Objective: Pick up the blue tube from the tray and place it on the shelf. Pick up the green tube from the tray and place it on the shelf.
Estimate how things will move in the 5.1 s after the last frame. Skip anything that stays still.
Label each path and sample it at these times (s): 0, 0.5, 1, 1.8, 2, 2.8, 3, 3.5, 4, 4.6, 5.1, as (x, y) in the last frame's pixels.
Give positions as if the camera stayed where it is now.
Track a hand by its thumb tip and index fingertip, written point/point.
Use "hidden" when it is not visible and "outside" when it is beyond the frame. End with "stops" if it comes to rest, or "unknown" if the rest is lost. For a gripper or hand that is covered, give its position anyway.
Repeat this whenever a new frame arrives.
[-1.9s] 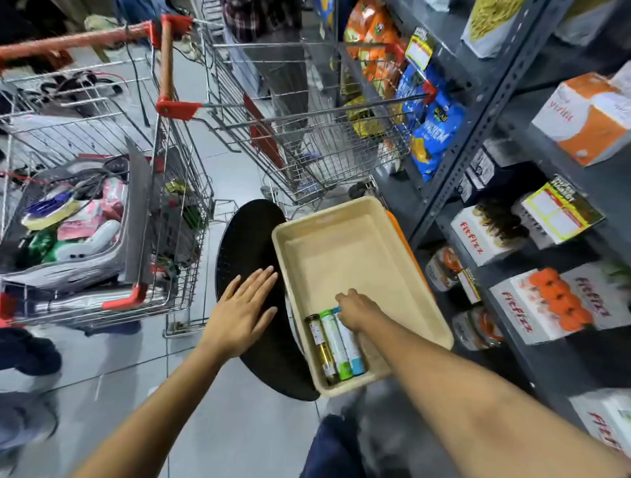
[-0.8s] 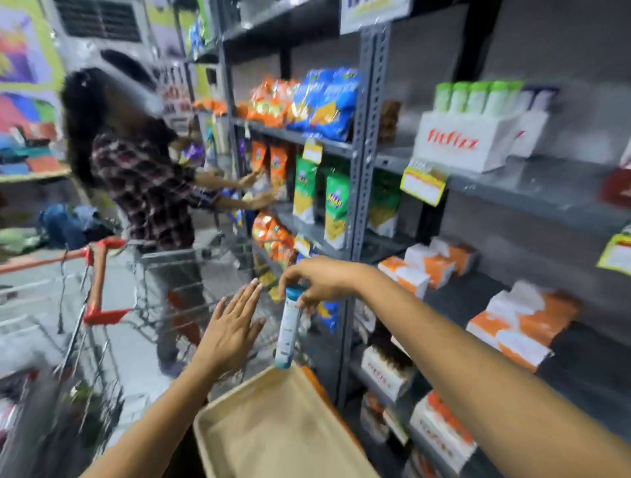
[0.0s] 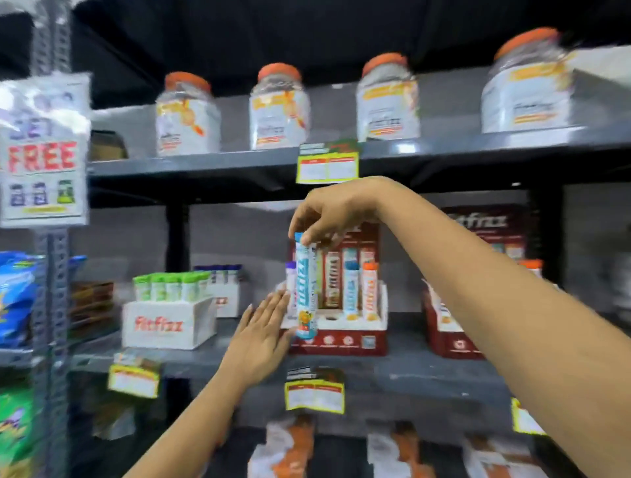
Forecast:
blue tube: (306, 287) (473, 276) (517, 279) (512, 287) (511, 286) (517, 293) stops
left hand: (292, 327)/(285, 291) (448, 352)/(430, 311) (465, 361)/(422, 340) (465, 362)/(423, 340) (465, 362)/(424, 341) (466, 362)/(429, 338) (419, 381)/(399, 336) outside unknown
right hand: (302, 238)/(293, 237) (460, 230)/(458, 234) (513, 242)/(510, 242) (507, 250)/(501, 249) (509, 251)/(509, 253) (511, 263)/(511, 256) (451, 245)/(442, 231) outside unknown

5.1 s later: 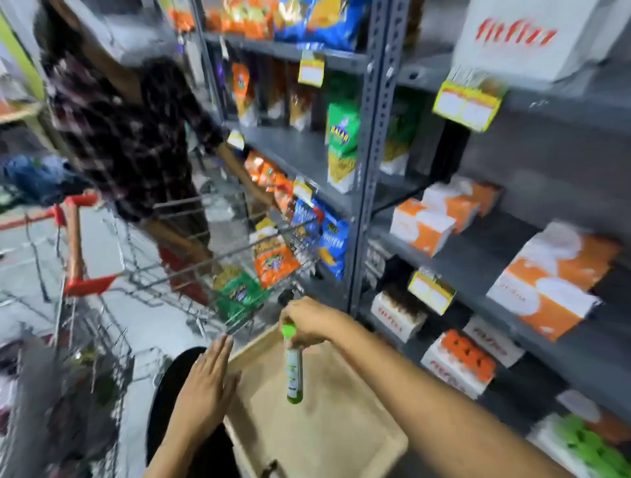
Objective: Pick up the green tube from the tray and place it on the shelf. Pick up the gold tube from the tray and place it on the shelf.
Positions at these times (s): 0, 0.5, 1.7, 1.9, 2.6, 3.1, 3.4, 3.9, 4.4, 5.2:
green tube: (293, 365) outside outside outside outside outside outside stops
gold tube: (270, 470) (270, 470) (270, 470) (270, 470) (270, 470) (270, 470) (270, 470) (270, 470) outside (253, 419)
left hand: (240, 368)/(229, 341) (443, 212)/(427, 168) outside outside outside outside (566, 153)/(552, 96) (236, 391)/(222, 358) (210, 431)/(198, 402) (222, 374)/(212, 348)
right hand: (291, 344)/(290, 333) (573, 14)/(544, 25) outside outside outside outside outside (290, 388)/(287, 380) (280, 463)/(272, 453) (251, 389)/(255, 378)

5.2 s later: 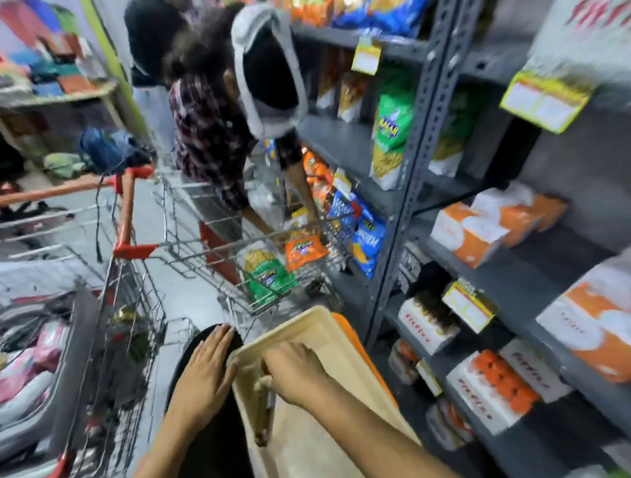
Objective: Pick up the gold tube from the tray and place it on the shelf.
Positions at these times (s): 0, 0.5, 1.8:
left hand: (240, 356)/(234, 328) (480, 190)/(480, 147) outside
right hand: (265, 375)/(271, 364) outside unknown

